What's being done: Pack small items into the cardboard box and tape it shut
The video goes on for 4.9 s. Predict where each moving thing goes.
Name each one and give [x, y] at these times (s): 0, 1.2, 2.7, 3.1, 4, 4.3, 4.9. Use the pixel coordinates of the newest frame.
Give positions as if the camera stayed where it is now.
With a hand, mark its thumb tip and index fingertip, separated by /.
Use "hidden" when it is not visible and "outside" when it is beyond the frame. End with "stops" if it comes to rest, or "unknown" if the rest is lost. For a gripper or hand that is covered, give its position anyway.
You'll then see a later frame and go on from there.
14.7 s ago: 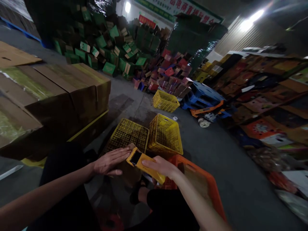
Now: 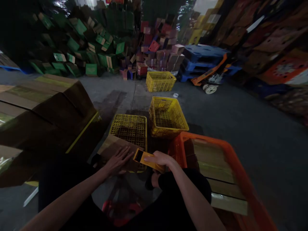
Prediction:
small brown cardboard box: [118, 154] [120, 154] [123, 155] [122, 158] [113, 162] [113, 162] [111, 163]
yellow tape dispenser: [148, 160] [156, 164] [157, 166] [152, 164] [133, 158] [132, 160] [131, 161]
left hand: [126, 171]/[133, 152] [133, 175]/[141, 156] [111, 142]/[108, 143] [108, 145]/[112, 150] [114, 167]/[115, 151] [114, 165]/[116, 152] [104, 167]/[109, 154]
right hand: [146, 159]/[153, 164] [153, 163]/[160, 167] [153, 165]/[159, 168] unknown

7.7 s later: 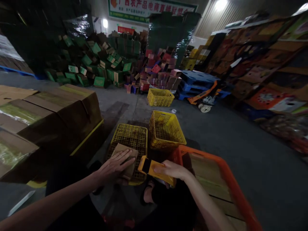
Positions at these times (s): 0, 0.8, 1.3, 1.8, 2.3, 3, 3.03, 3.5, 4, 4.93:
small brown cardboard box: [123, 162] [124, 162] [121, 164] [126, 166] [123, 170] stops
yellow tape dispenser: [156, 171] [162, 173] [148, 172] [153, 168] [140, 165] [126, 162] [126, 162] [129, 164] [131, 164] [136, 166]
left hand: [125, 182]/[135, 159] [125, 181]/[135, 158] [117, 153]/[113, 144] [118, 152]/[123, 160] [107, 151]/[111, 153] [116, 177]/[116, 155] [115, 177]/[116, 155] [116, 177]/[116, 155] [117, 177]/[117, 155] [118, 179]/[120, 157]
right hand: [154, 170]/[162, 177] [160, 172]/[166, 179] [146, 171]/[151, 177] [149, 167]/[157, 175] unknown

